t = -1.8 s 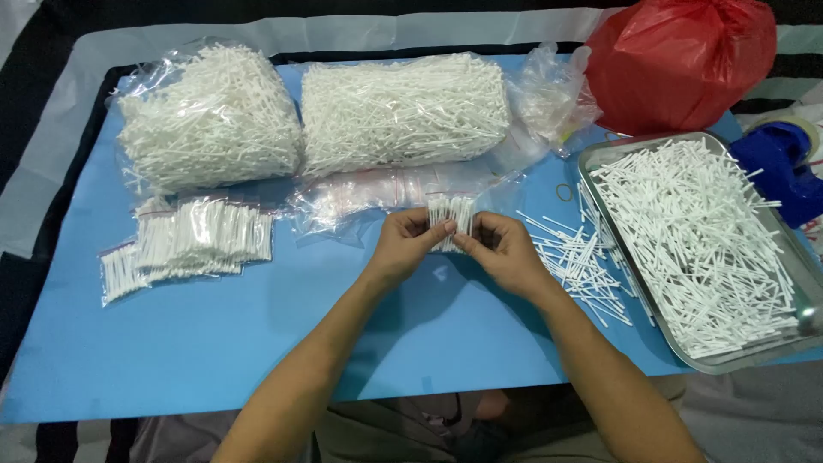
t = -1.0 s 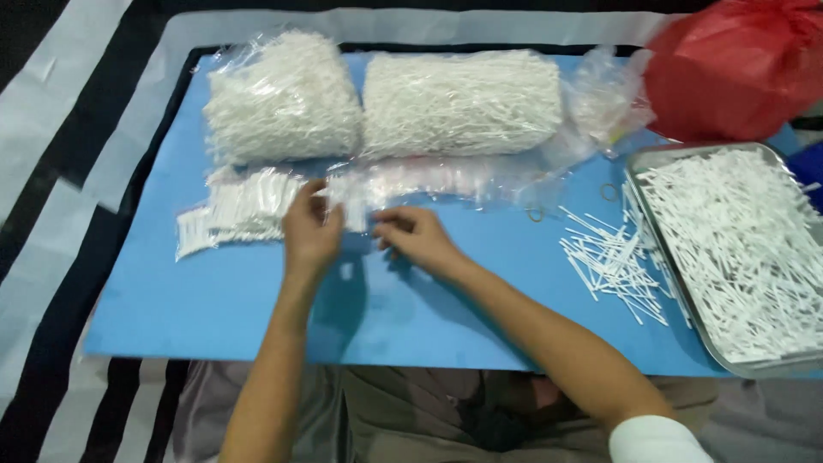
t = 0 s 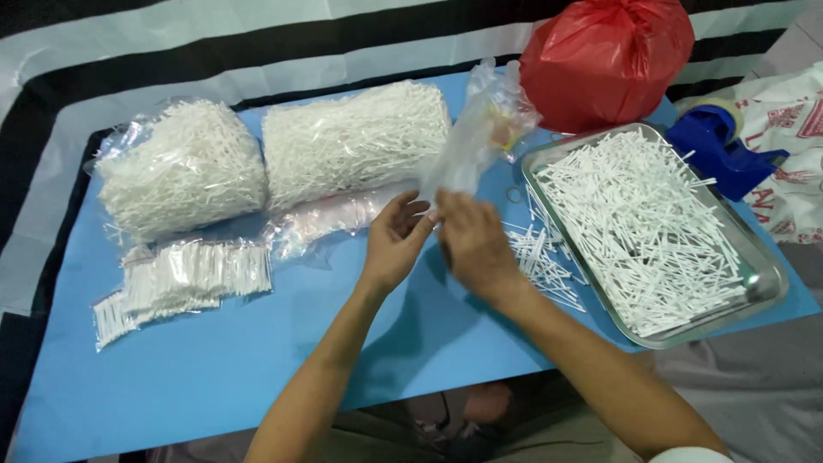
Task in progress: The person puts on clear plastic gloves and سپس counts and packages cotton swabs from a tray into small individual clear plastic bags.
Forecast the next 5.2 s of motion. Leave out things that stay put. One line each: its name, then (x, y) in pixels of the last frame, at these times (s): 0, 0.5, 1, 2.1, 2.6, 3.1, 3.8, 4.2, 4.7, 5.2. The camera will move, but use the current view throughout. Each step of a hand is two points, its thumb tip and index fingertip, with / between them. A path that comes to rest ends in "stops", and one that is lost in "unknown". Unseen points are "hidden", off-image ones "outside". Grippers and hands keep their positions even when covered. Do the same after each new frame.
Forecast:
clear plastic glove: (463, 154) (441, 208) (432, 244) (436, 245) (422, 246) (454, 220) (455, 227) (442, 212) (431, 224) (453, 240)
left hand: (439, 217)/(421, 195) (390, 245)/(392, 245) (397, 275)/(400, 286) (412, 295)/(411, 312) (445, 338)/(439, 309) (445, 283)/(417, 229) (441, 287)/(449, 272) (424, 225)/(441, 248) (417, 218)/(429, 212) (456, 228)/(474, 233)
right hand: (439, 225)/(438, 209) (424, 281)/(426, 260) (435, 284)/(442, 274) (439, 276)/(434, 279) (429, 298)/(412, 269) (437, 291)/(453, 270) (449, 267)/(436, 263) (453, 266)/(439, 260) (438, 272)/(427, 273) (451, 263)/(440, 267)

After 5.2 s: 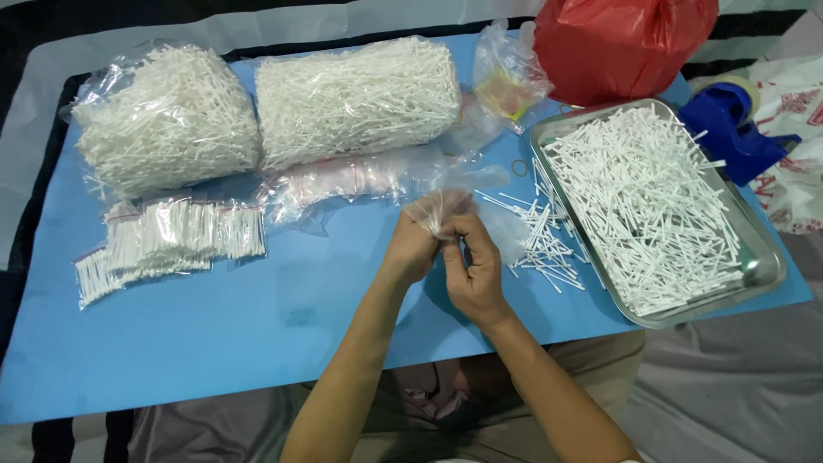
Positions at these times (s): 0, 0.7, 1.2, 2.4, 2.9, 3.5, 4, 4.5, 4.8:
clear plastic glove: (453, 206) (442, 193) (447, 194) (412, 163) (373, 158) (392, 172) (373, 188) (380, 195) (387, 198)
left hand: (453, 196)/(471, 201) (387, 167)/(460, 166) (409, 157)/(476, 147) (341, 118)/(432, 67) (362, 111)/(399, 70) (459, 155)/(404, 103) (378, 139)/(377, 111) (388, 155)/(400, 132) (404, 155)/(415, 141)
right hand: (448, 231)/(436, 236) (425, 243)/(413, 241) (416, 244)/(407, 243) (420, 238)/(434, 203) (398, 256)/(409, 238) (412, 222)/(413, 210) (403, 244)/(388, 243) (481, 134)/(498, 112) (494, 101)/(501, 107)

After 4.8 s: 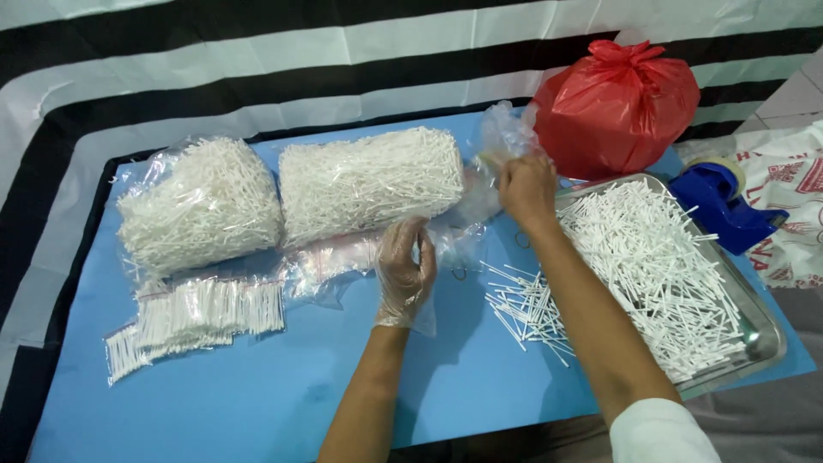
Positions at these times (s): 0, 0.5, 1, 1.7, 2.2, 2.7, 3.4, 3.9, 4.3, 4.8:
clear plastic glove: (405, 275) (430, 300) (427, 337) (385, 370) (408, 347) (437, 376) (436, 375) (437, 383) (425, 351) (418, 324)
clear plastic glove: (507, 139) (528, 181) (490, 267) (447, 288) (453, 301) (463, 310) (472, 290) (479, 290) (464, 271) (457, 298)
left hand: (420, 234)/(431, 221) (466, 252)/(466, 251) (456, 301)/(428, 254) (417, 336)/(390, 300) (458, 311)/(412, 276) (481, 343)/(447, 307) (483, 349)/(444, 309) (478, 348)/(444, 312) (472, 299)/(451, 290) (455, 275)/(451, 279)
right hand: (500, 169)/(507, 174) (585, 188)/(564, 188) (504, 308)/(528, 274) (482, 231)/(481, 236) (483, 245)/(470, 235) (479, 305)/(488, 302) (490, 252)/(491, 247) (513, 219)/(511, 231) (476, 254)/(480, 252) (469, 271)/(463, 271)

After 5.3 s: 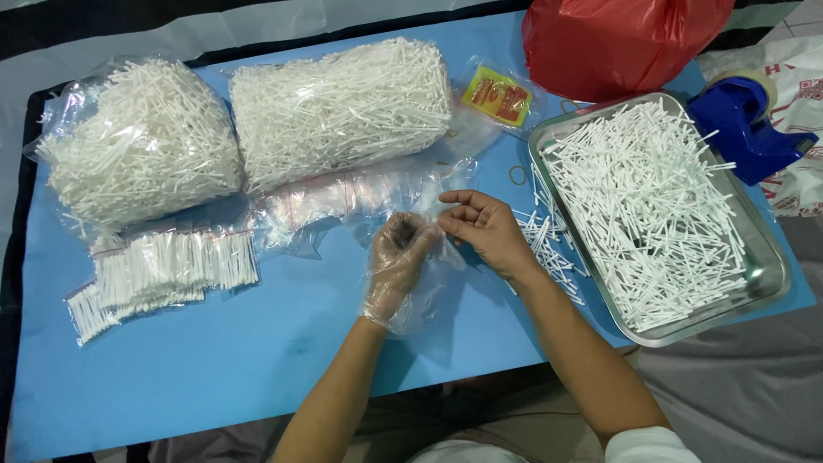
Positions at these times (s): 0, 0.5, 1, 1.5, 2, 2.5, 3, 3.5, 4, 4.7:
clear plastic glove: (396, 270) (394, 274) (403, 277) (398, 285) (396, 299) (380, 265) (382, 270) (378, 269) (386, 279) (388, 283)
clear plastic glove: (433, 257) (433, 256) (430, 226) (440, 221) (428, 222) (422, 256) (439, 275) (444, 281) (450, 291) (453, 296)
left hand: (437, 228)/(427, 231) (428, 229)/(420, 232) (435, 238)/(432, 236) (442, 258)/(402, 223) (439, 264)/(392, 232) (423, 226)/(420, 224) (419, 224)/(418, 230) (423, 227)/(426, 221) (439, 252)/(430, 264) (438, 257)/(432, 267)
right hand: (443, 222)/(444, 201) (441, 222)/(443, 214) (443, 225)/(442, 224) (485, 200)/(483, 205) (459, 215)/(455, 207) (437, 234)/(440, 205) (440, 226)/(444, 226) (436, 227)/(446, 240) (435, 236)/(446, 244) (436, 238)/(446, 251)

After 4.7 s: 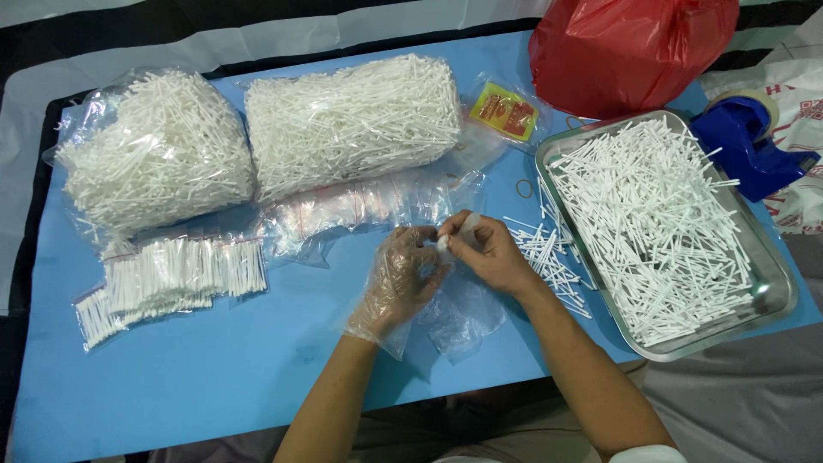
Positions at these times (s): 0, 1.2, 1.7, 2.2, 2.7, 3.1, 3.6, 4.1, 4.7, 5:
clear plastic glove: (396, 286) (375, 284) (356, 304) (400, 356) (389, 378) (409, 355) (419, 347) (430, 353) (408, 350) (421, 319)
clear plastic glove: (459, 300) (451, 302) (442, 267) (437, 256) (450, 248) (454, 250) (455, 246) (462, 254) (442, 225) (439, 220)
left hand: (445, 261)/(439, 270) (423, 237)/(423, 239) (396, 250)/(389, 231) (442, 315)/(443, 311) (433, 298)/(415, 314) (448, 290)/(440, 321) (465, 291)/(442, 307) (463, 300)/(462, 307) (466, 292)/(430, 295) (452, 271)/(438, 274)
right hand: (443, 242)/(452, 255) (438, 246)/(445, 252) (444, 225)/(450, 225) (472, 313)/(474, 284) (489, 276)/(480, 268) (486, 300)/(481, 286) (471, 292)/(464, 289) (491, 310)/(493, 300) (477, 275)/(455, 251) (472, 280)/(450, 256)

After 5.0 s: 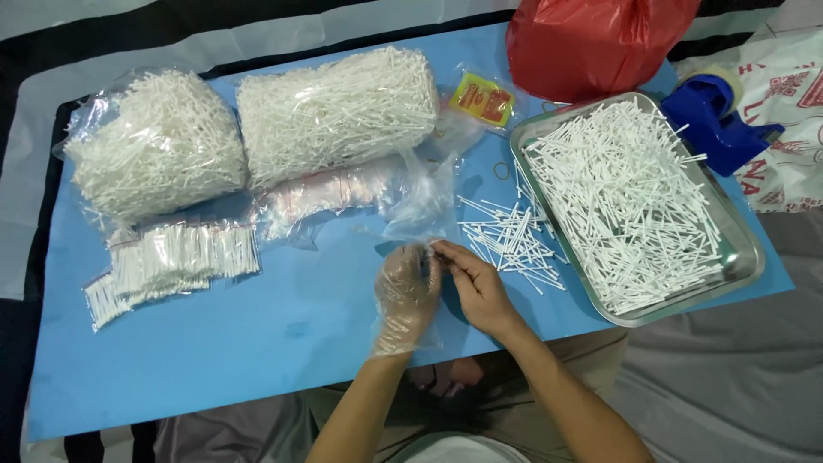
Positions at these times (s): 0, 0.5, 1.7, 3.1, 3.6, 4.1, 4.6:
clear plastic glove: (406, 302) (401, 315) (439, 331) (428, 324) (443, 348) (458, 340) (467, 324)
clear plastic glove: (422, 208) (422, 213) (473, 224) (486, 217) (496, 234) (530, 237) (570, 236)
left hand: (436, 256)/(423, 260) (446, 270)/(441, 277) (485, 289)/(483, 298) (485, 270)/(474, 267) (513, 315)/(472, 279) (503, 297)/(498, 310) (518, 278)/(525, 282)
right hand: (454, 264)/(433, 242) (452, 253)/(429, 237) (524, 200)/(454, 195) (421, 212)/(441, 165) (484, 209)/(463, 143) (551, 207)/(493, 148) (522, 195)/(516, 179)

